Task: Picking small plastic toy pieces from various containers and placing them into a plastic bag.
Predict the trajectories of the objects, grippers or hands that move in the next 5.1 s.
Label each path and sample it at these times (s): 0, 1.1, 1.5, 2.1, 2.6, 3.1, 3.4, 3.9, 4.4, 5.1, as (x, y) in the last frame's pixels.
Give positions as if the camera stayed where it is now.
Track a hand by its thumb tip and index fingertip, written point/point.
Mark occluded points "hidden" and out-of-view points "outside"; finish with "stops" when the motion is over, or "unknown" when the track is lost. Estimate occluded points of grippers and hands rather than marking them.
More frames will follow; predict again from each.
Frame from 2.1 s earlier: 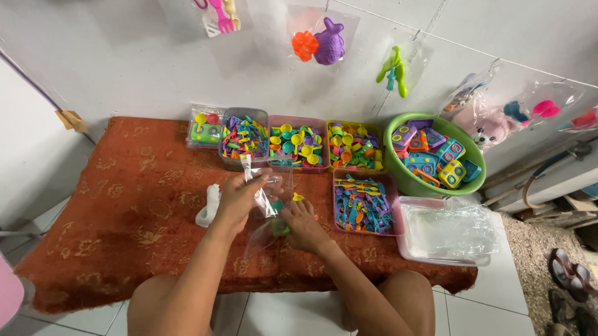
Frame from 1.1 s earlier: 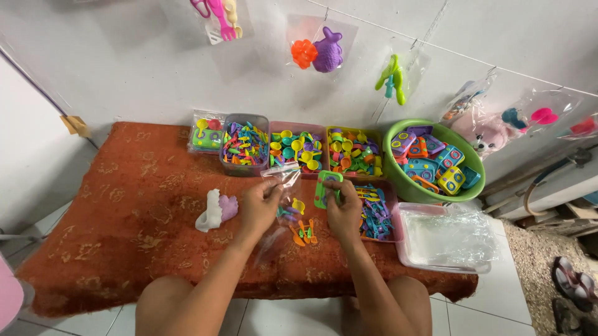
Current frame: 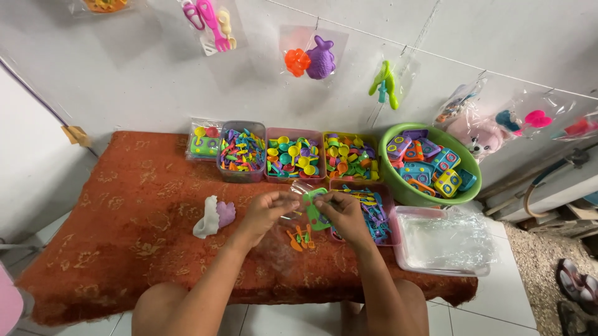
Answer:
clear plastic bag: (285, 229) (290, 248) (296, 253) (300, 253) (294, 252) (294, 252) (294, 252) (303, 250) (301, 241) (300, 234)
green toy stove: (317, 208) (325, 196) (322, 201) (322, 199) (321, 209) (320, 210) (320, 210) (317, 210) (312, 210) (304, 215)
left hand: (293, 203)/(295, 197) (310, 224)/(308, 215) (308, 224)/(308, 217) (308, 223)/(310, 216) (306, 219)/(308, 212) (306, 219)/(308, 213) (306, 214)/(308, 210) (310, 209)/(311, 213) (305, 206)/(307, 191) (297, 202)/(297, 194)
right hand: (316, 204)/(317, 204) (333, 196)/(337, 175) (329, 200)/(330, 178) (328, 199)/(329, 178) (328, 205)/(325, 186) (326, 208)/(321, 189) (327, 206)/(324, 190) (313, 216)/(314, 192) (318, 203)/(321, 193) (317, 208)/(321, 205)

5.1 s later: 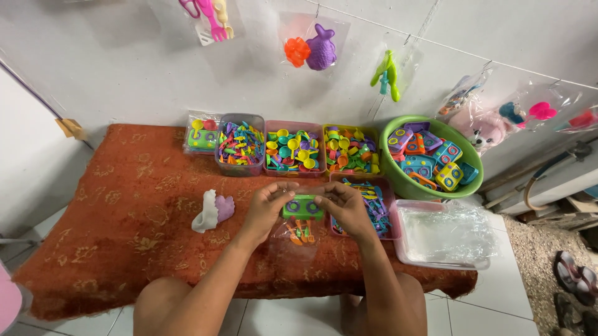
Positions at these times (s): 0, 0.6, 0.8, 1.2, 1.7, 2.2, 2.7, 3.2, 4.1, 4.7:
clear plastic bag: (299, 227) (298, 218) (299, 214) (309, 208) (316, 202) (320, 198) (316, 194) (279, 177) (277, 181) (276, 183)
green toy stove: (303, 207) (299, 205) (300, 204) (311, 203) (317, 206) (316, 218) (306, 217) (280, 204) stops
orange toy utensils: (302, 234) (302, 234) (302, 234) (302, 234) (302, 234) (302, 234) (302, 234) (302, 234) (302, 234) (299, 216)
small green toy pieces: (303, 231) (303, 231) (303, 231) (303, 231) (303, 231) (303, 231) (303, 231) (303, 231) (303, 231) (298, 218)
left hand: (295, 195)/(296, 186) (297, 192)/(293, 181) (300, 194)/(296, 180) (310, 212)/(307, 197) (312, 226)/(311, 210) (318, 229)/(316, 216) (305, 206)/(305, 200) (270, 181)/(273, 176) stops
right hand: (316, 200)/(320, 197) (314, 200)/(315, 199) (312, 198)/(315, 200) (320, 186)/(321, 198) (327, 189)/(328, 191) (336, 187)/(339, 188) (357, 176)/(341, 168) (303, 219)/(302, 220) (302, 229)/(302, 224) (308, 219)/(304, 217)

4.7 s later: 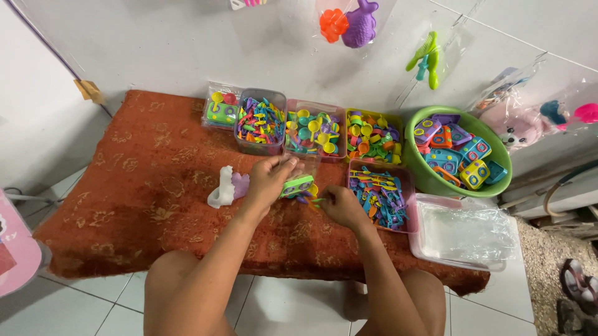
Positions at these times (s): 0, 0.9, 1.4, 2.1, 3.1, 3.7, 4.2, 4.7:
clear plastic bag: (300, 163) (304, 157) (304, 160) (305, 160) (320, 178) (304, 175) (310, 190) (312, 199)
green toy stove: (297, 186) (297, 185) (299, 186) (300, 186) (314, 213) (302, 201) (304, 221) (303, 226)
orange toy utensils: (320, 200) (324, 188) (324, 201) (320, 223) stops
small green toy pieces: (317, 202) (316, 191) (319, 192) (320, 188) hidden hidden (359, 158) (334, 163)
left hand: (296, 162)/(296, 158) (296, 163)/(297, 159) (298, 163)/(298, 160) (297, 165)/(298, 160) (329, 177)/(310, 161) (306, 167)/(307, 161) (315, 177)/(314, 171) (324, 190)/(323, 185)
right hand: (326, 204)/(321, 201) (329, 185)/(324, 186) (321, 184)/(321, 179) (317, 191)/(322, 186) (322, 191)/(324, 192) (326, 183)/(329, 181) (363, 159)/(372, 151) (330, 169)/(329, 154)

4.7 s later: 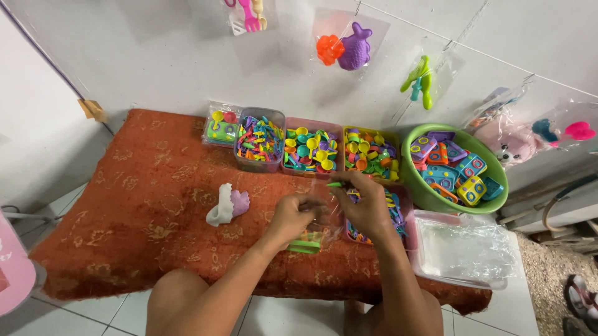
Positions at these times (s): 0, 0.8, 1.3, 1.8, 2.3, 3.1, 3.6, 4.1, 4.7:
clear plastic bag: (313, 219) (323, 221) (326, 221) (324, 222) (320, 221) (315, 212) (333, 204) (341, 203) (345, 195)
green toy stove: (304, 246) (307, 246) (309, 246) (309, 246) (309, 247) (309, 238) (322, 230) (323, 236) (326, 227)
small green toy pieces: (335, 185) (342, 207) (340, 204) (344, 200) (334, 210) (331, 195) (351, 189) (363, 180) (375, 175)
left hand: (324, 210)/(324, 205) (330, 218)/(330, 209) (331, 220)/(334, 207) (330, 222)/(332, 204) (329, 221)/(331, 199) (324, 210)/(324, 190) (330, 233)/(333, 218) (317, 228)/(324, 223) (321, 218)/(327, 214)
right hand: (331, 190)/(330, 176) (346, 199)/(335, 201) (346, 198)/(339, 195) (351, 192)/(343, 192) (341, 203)/(330, 202) (335, 198)/(334, 189) (356, 189)/(356, 181) (367, 181)/(368, 176) (377, 175)/(379, 172)

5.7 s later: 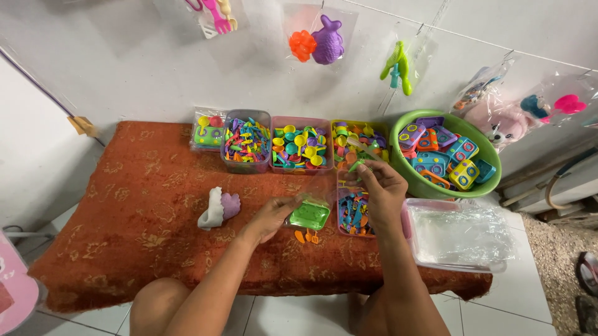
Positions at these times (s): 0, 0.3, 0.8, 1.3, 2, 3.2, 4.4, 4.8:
clear plastic bag: (329, 187) (334, 182) (329, 182) (330, 181) (327, 186) (326, 197) (310, 189) (309, 184)
green toy stove: (309, 216) (312, 205) (305, 210) (306, 208) (326, 206) (319, 232) (311, 210) (307, 206)
small green toy pieces: (355, 166) (367, 166) (368, 164) (367, 163) (332, 180) hidden (318, 192) (314, 193)
left hand: (303, 197)/(308, 199) (302, 201)/(306, 193) (293, 193)/(296, 186) (293, 189)/(297, 181) (322, 230)/(312, 181) (317, 231)/(321, 222) (305, 206)/(310, 197) (302, 205)/(309, 197)
right hand: (359, 166)/(360, 162) (369, 161)/(370, 157) (376, 160)/(375, 159) (373, 160)/(375, 157) (335, 181)/(337, 174) (345, 172)/(341, 167) (326, 184)/(323, 179) (322, 186)/(323, 182)

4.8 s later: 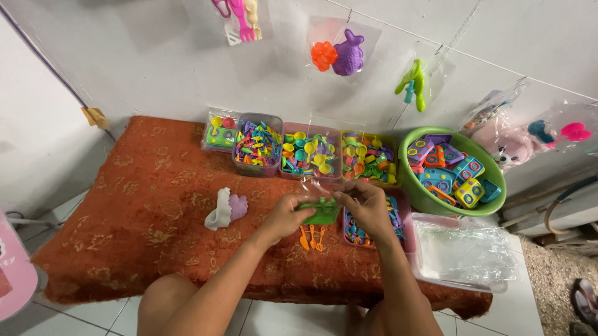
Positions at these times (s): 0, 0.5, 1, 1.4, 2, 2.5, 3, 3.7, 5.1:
clear plastic bag: (322, 191) (320, 183) (305, 183) (267, 165) (273, 182) (297, 195) (294, 201) (307, 208) (302, 210)
green toy stove: (319, 213) (317, 212) (305, 219) (275, 196) (271, 202) (291, 223) (290, 228) (293, 236) (295, 235)
small purple toy pieces: (302, 217) (302, 217) (302, 217) (302, 217) (302, 217) (313, 220) (315, 234) (331, 192) (312, 184)
left hand: (314, 212)/(321, 204) (316, 211)/(321, 200) (300, 179)/(304, 171) (277, 174)/(282, 167) (270, 172)/(273, 165) (294, 192)/(295, 182) (295, 186)/(301, 175) (316, 206)/(320, 191) (307, 193)/(310, 181)
right hand: (336, 194)/(336, 190) (333, 195)/(332, 188) (322, 203)/(322, 195) (296, 215)/(296, 210) (308, 215)/(304, 210) (317, 213)/(314, 197) (323, 228)/(319, 215) (337, 195)/(339, 191) (367, 328)/(366, 334)

